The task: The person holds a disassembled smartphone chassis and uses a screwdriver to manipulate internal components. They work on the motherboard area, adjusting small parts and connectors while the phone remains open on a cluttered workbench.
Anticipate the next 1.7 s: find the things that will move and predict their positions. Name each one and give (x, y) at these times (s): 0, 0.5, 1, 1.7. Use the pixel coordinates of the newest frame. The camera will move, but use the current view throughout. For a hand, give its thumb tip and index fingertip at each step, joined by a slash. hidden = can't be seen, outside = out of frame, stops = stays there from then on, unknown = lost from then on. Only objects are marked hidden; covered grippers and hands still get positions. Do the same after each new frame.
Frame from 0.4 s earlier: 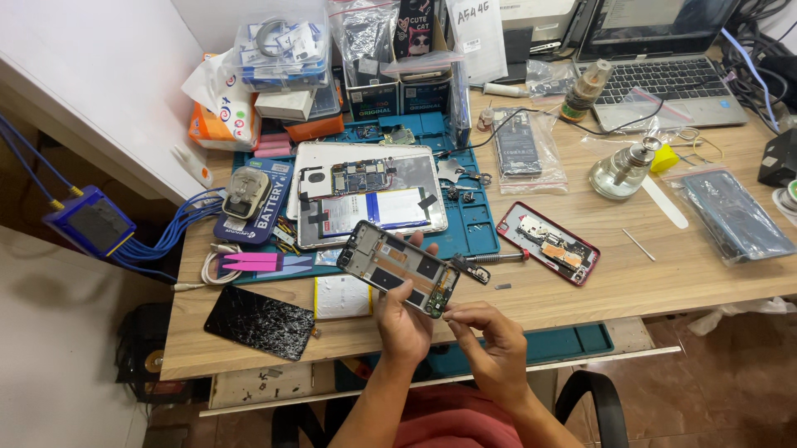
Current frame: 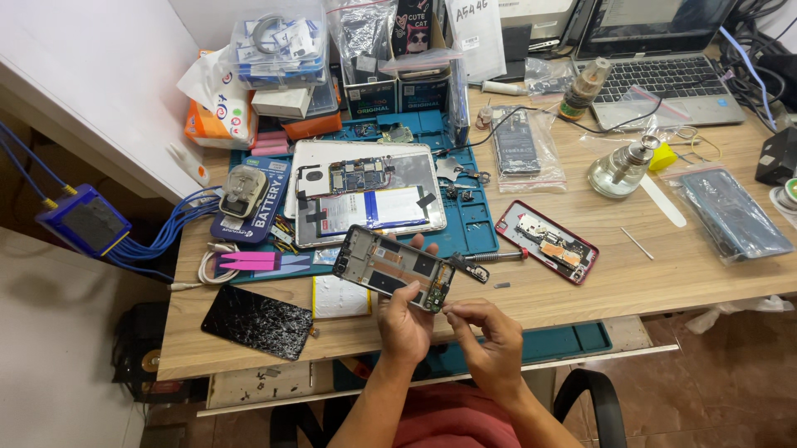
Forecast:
right hand: (453, 323)/(453, 317) (447, 322)/(446, 318) (440, 330)/(442, 327) (435, 326)/(441, 330)

